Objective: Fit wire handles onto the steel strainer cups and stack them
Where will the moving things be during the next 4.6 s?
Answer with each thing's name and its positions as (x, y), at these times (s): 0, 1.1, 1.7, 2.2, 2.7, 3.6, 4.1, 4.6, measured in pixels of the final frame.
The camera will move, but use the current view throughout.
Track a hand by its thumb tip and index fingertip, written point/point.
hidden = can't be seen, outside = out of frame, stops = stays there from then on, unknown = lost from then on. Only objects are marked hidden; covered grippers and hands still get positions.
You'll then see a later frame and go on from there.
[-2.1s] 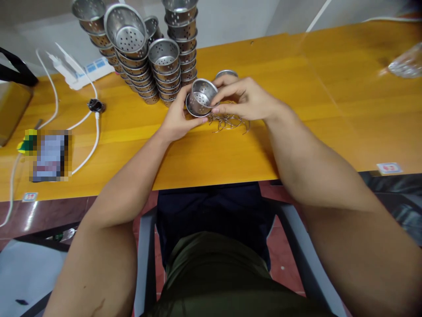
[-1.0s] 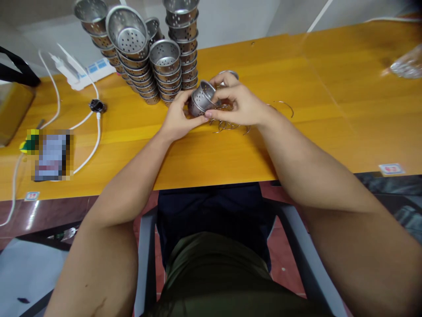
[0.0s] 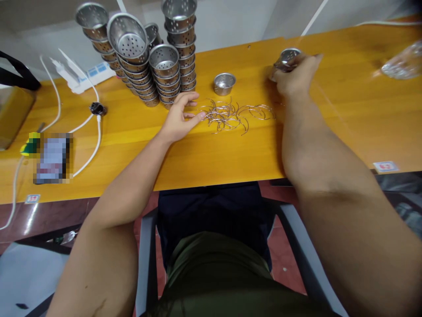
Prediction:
perforated steel strainer cup: (224, 85) (195, 102) (194, 102) (194, 103) (194, 102) (195, 100) (191, 103) (197, 105)
curved wire handle: hidden hidden hidden (223, 99) (220, 94) (217, 81) (207, 85) (206, 88)
left hand: (204, 117)/(199, 97) (203, 122)/(193, 84) (207, 117)/(192, 86) (206, 118)/(193, 86) (204, 121)/(192, 84) (207, 118)/(193, 84) (205, 123)/(190, 88) (206, 125)/(195, 90)

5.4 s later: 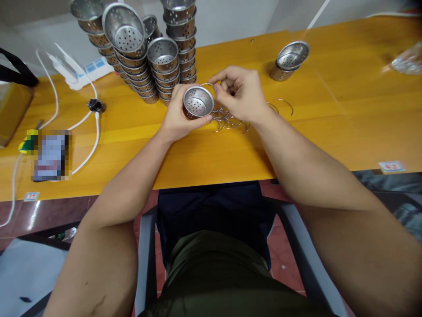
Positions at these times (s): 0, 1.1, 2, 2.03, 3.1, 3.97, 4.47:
curved wire handle: (207, 84) (206, 86) (206, 88) (206, 88) (199, 105) stops
left hand: (210, 120)/(199, 88) (209, 119)/(195, 84) (210, 121)/(197, 86) (210, 121)/(197, 86) (205, 117)/(198, 97) (207, 123)/(196, 94) (207, 119)/(196, 92)
right hand: (199, 93)/(210, 90) (199, 93)/(210, 93) (196, 96)/(201, 91) (195, 96)/(201, 91) (200, 108)/(205, 105) (194, 114)/(204, 109) (197, 115)/(205, 108)

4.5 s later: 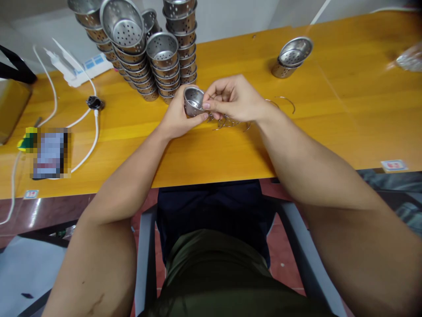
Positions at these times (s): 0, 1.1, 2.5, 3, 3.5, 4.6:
perforated steel strainer cup: (194, 101) (299, 41) (291, 43) (300, 38) stops
perforated steel strainer cup: (122, 24) (122, 24) (118, 24) (141, 18) (199, 74) (193, 88)
perforated steel strainer cup: hidden hidden hidden (163, 45) (207, 91) (227, 78)
left hand: (208, 117)/(197, 89) (203, 114)/(196, 88) (114, 72)/(123, 56) (160, 65)/(149, 55) (193, 98)/(190, 90) (204, 100)/(184, 72)
right hand: (198, 112)/(205, 105) (294, 64)/(296, 54) (279, 59)/(283, 35) (270, 53)/(271, 32) (202, 113)/(203, 87) (221, 113)/(226, 106)

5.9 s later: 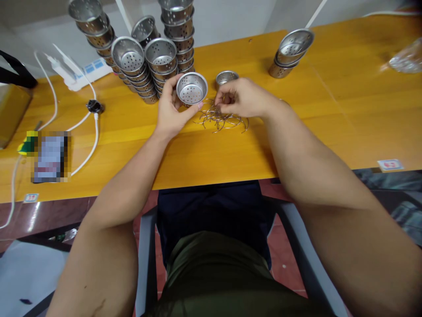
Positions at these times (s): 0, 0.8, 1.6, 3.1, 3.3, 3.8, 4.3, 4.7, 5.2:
perforated steel strainer cup: (192, 90) (193, 93) (204, 96) (204, 100) (203, 101) (202, 106) (200, 106) (193, 104) (193, 103)
curved wire handle: (215, 106) (218, 72) (210, 79) (208, 90) (207, 92) (201, 103) (199, 106) (196, 107) (196, 107)
left hand: (200, 106)/(185, 72) (195, 122)/(187, 82) (197, 127)/(197, 87) (202, 128)/(197, 92) (203, 129)/(198, 93) (212, 133)/(204, 96) (207, 122)/(201, 100) (204, 124)/(197, 96) (205, 122)/(197, 94)
right hand: (216, 114)/(219, 108) (211, 80)/(216, 79) (200, 85)/(210, 84) (200, 95)/(208, 97) (196, 95)/(208, 95) (194, 97)/(203, 98) (197, 97)/(201, 101) (195, 112)/(205, 107) (193, 113)/(205, 108)

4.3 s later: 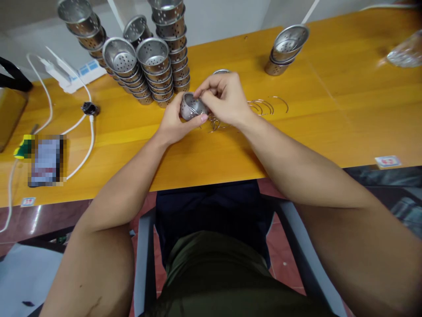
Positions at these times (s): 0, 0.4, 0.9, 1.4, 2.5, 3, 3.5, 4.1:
perforated steel strainer cup: (193, 107) (180, 108) (183, 106) (181, 106) (251, 69) (255, 66) stops
perforated steel strainer cup: (222, 73) (222, 73) (222, 73) (222, 73) (222, 73) (215, 82) (180, 106) (181, 103)
left hand: (202, 123)/(196, 100) (199, 124)/(192, 96) (200, 122)/(191, 94) (201, 122)/(191, 91) (192, 111)/(187, 88) (194, 111)/(188, 90) (199, 116)/(185, 83) (197, 121)/(185, 86)
right hand: (192, 97)/(196, 101) (188, 113)/(200, 107) (187, 114)/(200, 108) (188, 112)/(199, 103) (255, 77)/(249, 75) (228, 87)/(223, 86) (198, 110)/(201, 100) (205, 112)/(209, 110)

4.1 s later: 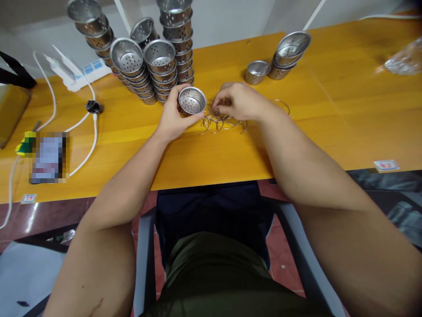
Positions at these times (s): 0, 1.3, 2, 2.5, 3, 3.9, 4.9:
perforated steel strainer cup: (191, 102) (196, 101) (194, 103) (200, 100) (205, 100) (210, 102) (205, 107)
curved wire handle: hidden (213, 79) (216, 74) (211, 71) (207, 81) (209, 89) (201, 104)
left hand: (200, 122)/(188, 87) (198, 126)/(192, 89) (193, 120)/(196, 91) (195, 127)/(195, 90) (197, 125)/(199, 94) (201, 126)/(200, 95) (209, 126)/(201, 99)
right hand: (208, 113)/(212, 112) (204, 89)/(216, 86) (209, 78)/(219, 79) (202, 83)/(217, 80) (202, 89)/(209, 87) (201, 94)/(208, 91) (193, 96)/(200, 101)

